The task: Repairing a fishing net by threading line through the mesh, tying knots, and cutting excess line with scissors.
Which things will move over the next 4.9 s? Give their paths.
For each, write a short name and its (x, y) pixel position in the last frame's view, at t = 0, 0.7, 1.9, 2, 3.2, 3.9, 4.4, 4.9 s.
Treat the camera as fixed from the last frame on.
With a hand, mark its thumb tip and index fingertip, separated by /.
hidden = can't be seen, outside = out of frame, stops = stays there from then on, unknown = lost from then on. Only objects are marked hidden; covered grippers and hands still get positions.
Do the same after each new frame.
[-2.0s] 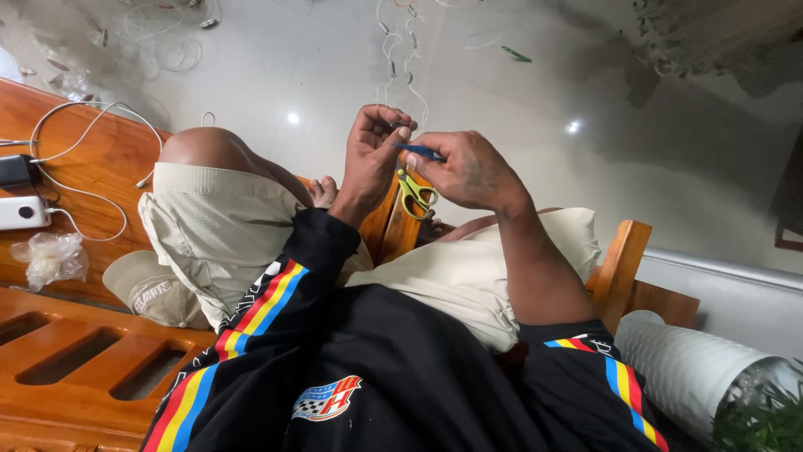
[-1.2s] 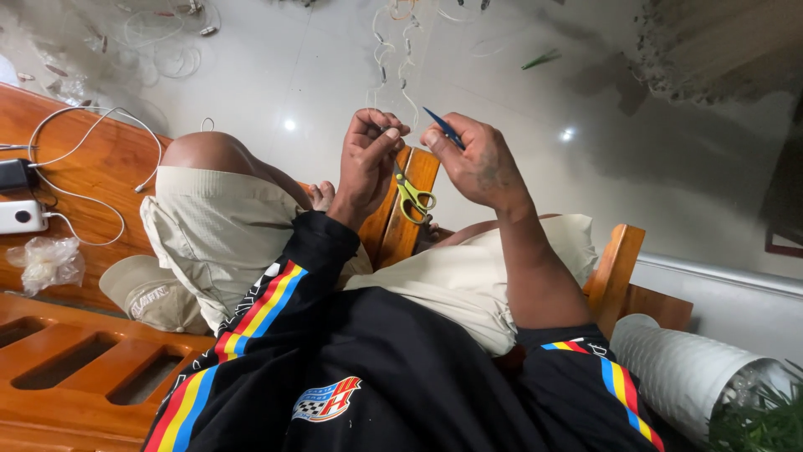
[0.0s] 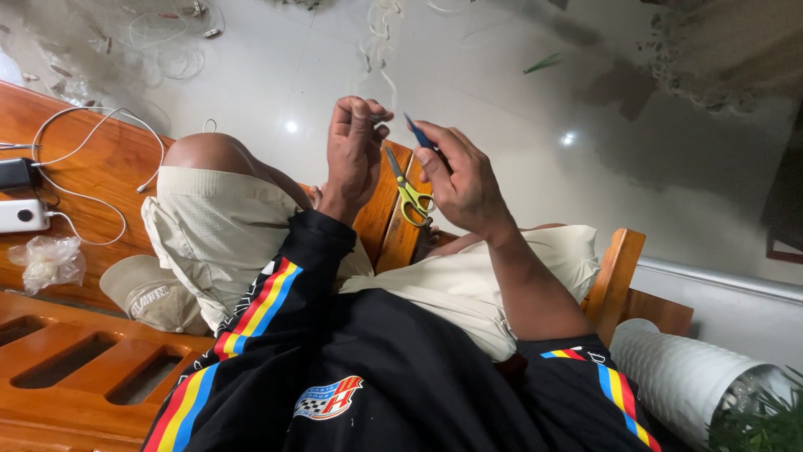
blue netting needle: (424, 139) (438, 133) (441, 123) (442, 121) hidden (420, 194) (414, 201) (395, 238)
fishing net with weighted line: (381, 56) (380, 51) (370, 59) (376, 59) (385, 120) (393, 129) (397, 125) (390, 119)
left hand: (358, 104)/(364, 107) (361, 104)/(364, 104) (343, 101)/(350, 105) (365, 107)/(356, 106) (370, 181)/(367, 172) (370, 187)/(378, 184) (369, 180)/(389, 187) (370, 182)/(395, 185)
right hand: (422, 149)/(412, 124) (433, 130)/(422, 120) (449, 130)/(441, 110) (452, 121)/(444, 112) (413, 276)/(399, 241) (430, 192)/(431, 188) (414, 201)/(420, 181) (389, 270)/(376, 269)

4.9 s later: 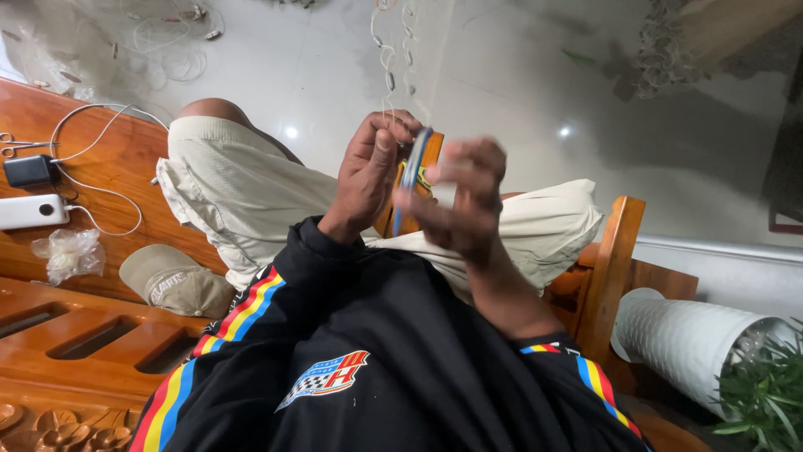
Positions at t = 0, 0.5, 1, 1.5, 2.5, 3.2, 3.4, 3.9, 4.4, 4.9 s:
blue netting needle: (410, 176) (432, 180) (465, 216) (506, 129) (397, 129) (404, 119) (405, 116) (398, 122) (431, 134) (369, 194)
fishing net with weighted line: (399, 69) (389, 68) (390, 72) (391, 75) (396, 73) (361, 57) (365, 59) (385, 67) (369, 65) (376, 70)
left hand: (383, 131)/(406, 136) (393, 138)/(383, 126) (403, 142)/(382, 133) (401, 146)/(384, 139) (407, 147)/(394, 140) (329, 114)/(352, 105) (358, 124)/(359, 114) (362, 121)/(378, 124) (376, 129)/(363, 126) (376, 131)/(362, 127)
right hand: (406, 208)/(394, 207) (411, 181)/(404, 175) (442, 220)/(426, 202) (484, 124)/(473, 111) (400, 132)/(396, 117) (421, 154)/(411, 142) (413, 118)/(410, 106) (392, 127)/(393, 97) (407, 146)/(425, 120) (368, 196)/(347, 177)

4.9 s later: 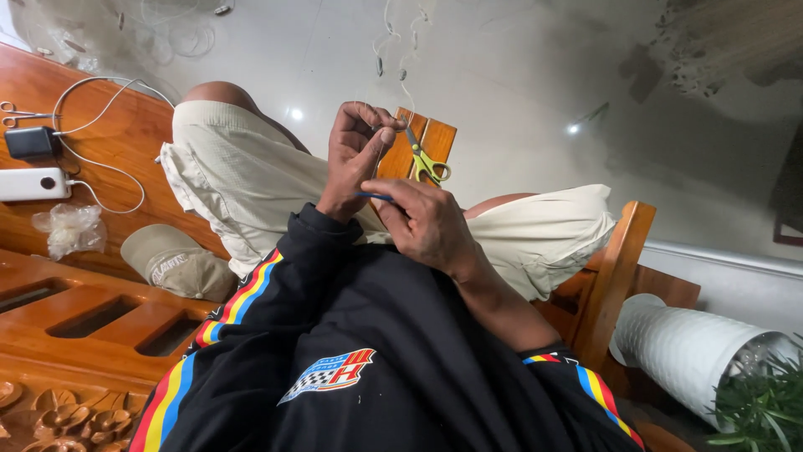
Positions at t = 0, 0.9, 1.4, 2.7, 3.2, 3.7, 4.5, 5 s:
blue netting needle: (380, 197) (375, 216) (377, 223) (423, 172) (429, 109) (418, 89) (482, 108) (454, 193)
fishing net with weighted line: (393, 65) (392, 67) (396, 71) (399, 61) (398, 51) (413, 34) (391, 54) (399, 57)
left hand: (390, 130)/(375, 124) (398, 136)/(379, 126) (400, 145)/(383, 135) (390, 112)/(396, 113) (379, 94)/(394, 104) (400, 87)/(403, 102) (398, 111)/(396, 98) (401, 115)/(402, 105)
right hand: (378, 198)/(358, 178) (378, 218)/(366, 205) (375, 222)/(368, 218) (422, 197)/(416, 198) (446, 111)/(442, 98) (430, 109)/(434, 64) (458, 135)/(472, 102) (431, 196)/(421, 193)

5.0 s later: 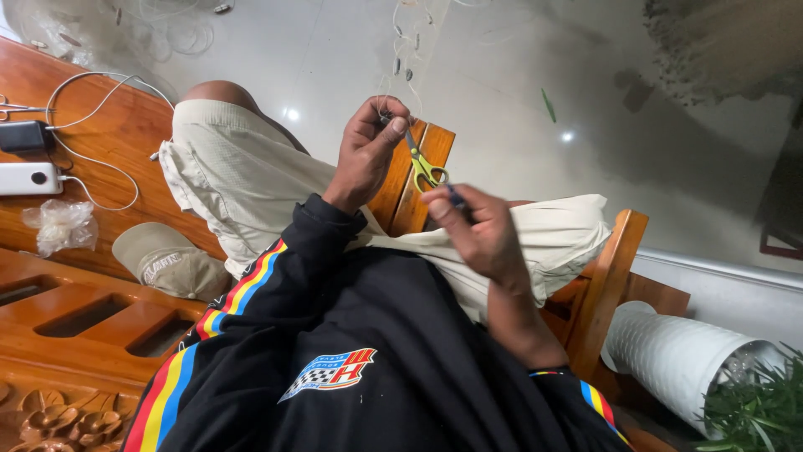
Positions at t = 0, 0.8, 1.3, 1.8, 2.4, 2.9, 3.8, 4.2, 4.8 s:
blue netting needle: (455, 198) (445, 119) (428, 125) (441, 118) (380, 194) (375, 317) (426, 118) (428, 117) (534, 131)
fishing net with weighted line: (404, 63) (405, 60) (412, 61) (415, 64) (419, 46) (399, 45) (402, 52) (406, 56) (413, 63)
left hand: (404, 120)/(405, 110) (394, 114)/(411, 96) (401, 118)/(423, 100) (403, 118)/(426, 105) (410, 105)/(420, 103) (391, 106)/(394, 91) (391, 92)/(392, 105) (395, 97)/(399, 112) (414, 128)/(416, 97)
right hand: (433, 201)/(423, 198) (460, 115)/(455, 92) (433, 113)/(443, 108) (440, 111)/(458, 109) (377, 206)/(367, 195) (370, 329)/(353, 307) (439, 121)/(434, 111) (436, 118)/(432, 109) (531, 124)/(523, 114)

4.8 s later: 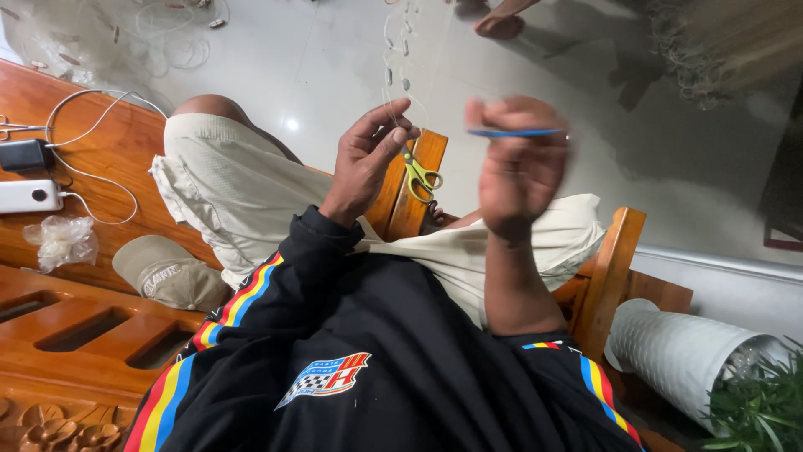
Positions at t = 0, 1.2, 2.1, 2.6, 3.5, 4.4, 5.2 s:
blue netting needle: (514, 132) (481, 98) (532, 134) (521, 103) (451, 213) (378, 241) (415, 231)
fishing net with weighted line: (398, 69) (418, 70) (457, 100) (435, 99) (424, 90) (409, 99) (415, 101)
left hand: (401, 133)/(403, 103) (413, 130)/(414, 101) (451, 169)/(450, 145) (437, 163)/(435, 140) (438, 165)/(423, 130) (417, 167)/(406, 142) (403, 158)/(411, 142)
right hand: (511, 125)/(503, 116) (459, 111)/(437, 102) (506, 144)/(490, 117) (494, 114)/(481, 85) (416, 219)/(416, 185) (364, 246)/(356, 212) (391, 256)/(386, 207)

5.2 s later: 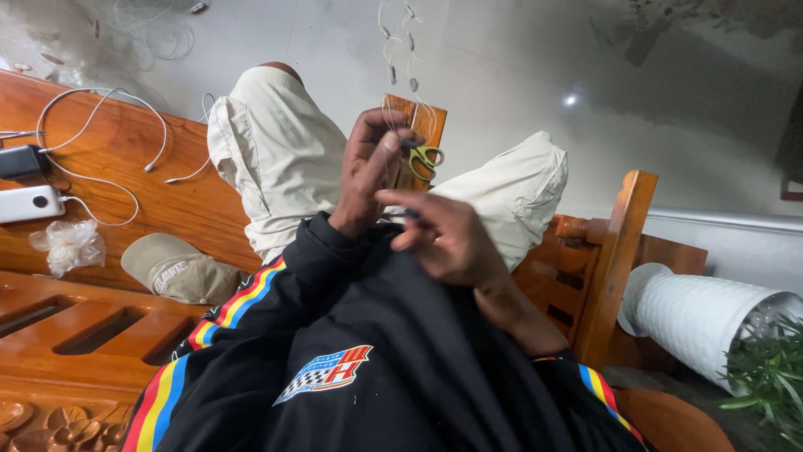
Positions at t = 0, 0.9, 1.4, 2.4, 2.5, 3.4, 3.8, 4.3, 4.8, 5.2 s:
blue netting needle: (412, 215) (436, 113) (453, 104) (427, 112) (426, 113) (469, 164) (474, 125) (450, 133) (431, 149) (426, 156)
fishing net with weighted line: (403, 73) (409, 48) (423, 39) (443, 48) (439, 47) (413, 33) (413, 31) (409, 36) (404, 52) (402, 60)
left hand: (395, 137)/(403, 119) (399, 100)/(402, 107) (413, 80)/(421, 98) (412, 96)/(437, 103) (413, 97)/(439, 105) (414, 102)/(411, 89) (413, 101)/(408, 91) (415, 106)/(411, 99) (407, 124)/(407, 111) (407, 134)/(405, 125)
right hand: (388, 243)/(380, 191) (450, 112)/(449, 104) (458, 99)/(455, 100) (399, 164)/(409, 139) (410, 146)/(443, 104) (478, 167)/(463, 142) (476, 120)/(458, 106) (426, 124)/(424, 130) (408, 141)/(406, 141) (406, 151)/(404, 150)

